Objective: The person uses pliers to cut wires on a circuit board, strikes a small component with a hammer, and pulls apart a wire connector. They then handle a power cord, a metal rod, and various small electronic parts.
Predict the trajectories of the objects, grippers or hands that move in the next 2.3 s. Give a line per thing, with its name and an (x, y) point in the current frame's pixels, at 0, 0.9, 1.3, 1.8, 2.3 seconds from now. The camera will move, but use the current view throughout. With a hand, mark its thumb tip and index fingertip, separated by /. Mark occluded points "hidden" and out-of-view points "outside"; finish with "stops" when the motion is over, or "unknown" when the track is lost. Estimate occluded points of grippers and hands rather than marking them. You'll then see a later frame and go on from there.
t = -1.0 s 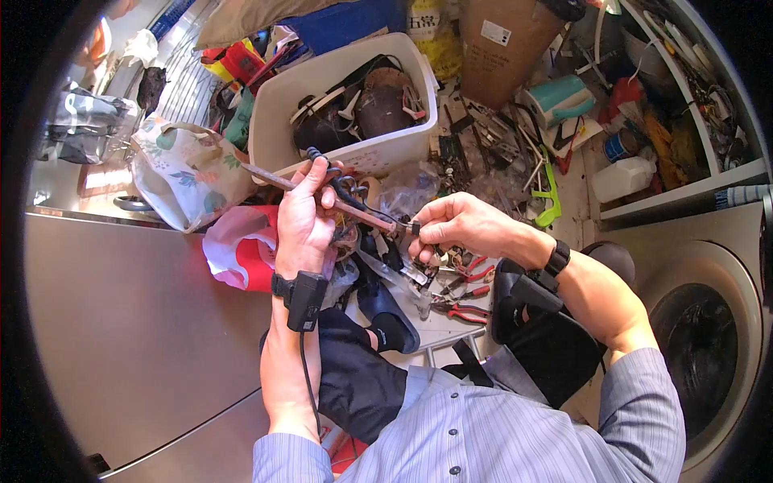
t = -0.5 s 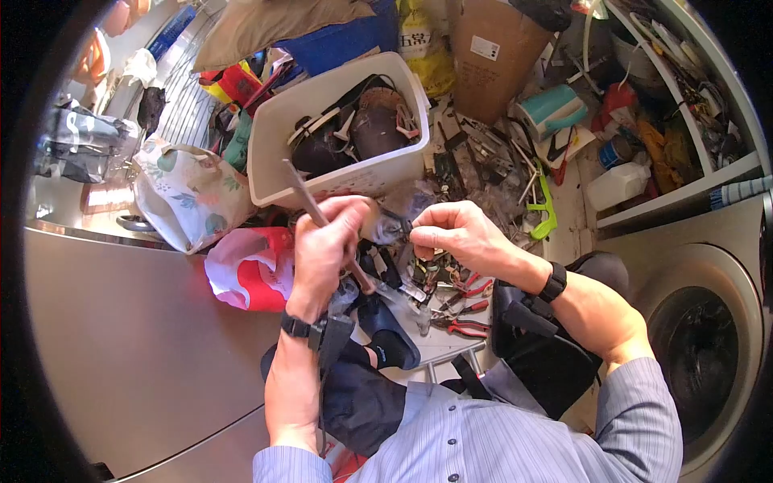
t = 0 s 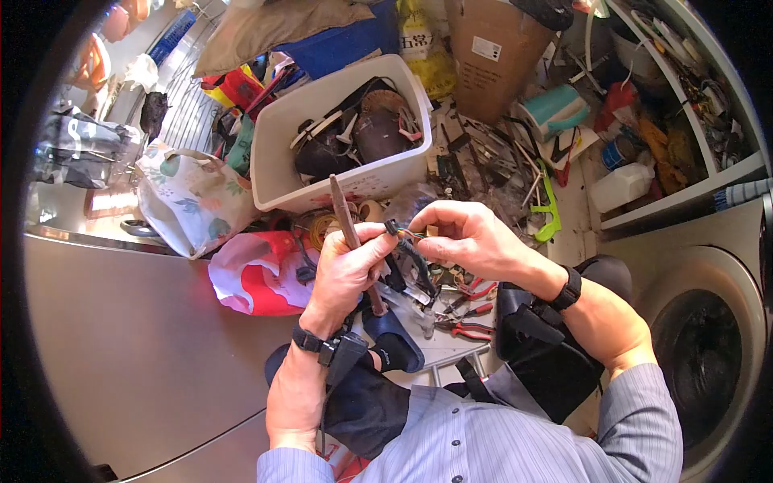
long rusty metal rod: (355, 245) (348, 246) (354, 248) (362, 252) (373, 252)
small black component with thin wires: (406, 233) (453, 181) (449, 176) (443, 193) (445, 177)
tiny white connector piece: hidden (371, 214) (380, 223) (395, 229) (398, 224)
left hand: (394, 236)/(398, 242) (372, 224)/(390, 229) (380, 227)/(397, 230) (396, 238)/(409, 244) (401, 232)/(410, 239)
right hand: (417, 248)/(412, 238) (465, 171)/(441, 178) (462, 170)/(438, 178) (454, 182)/(431, 196) (455, 164)/(434, 177)

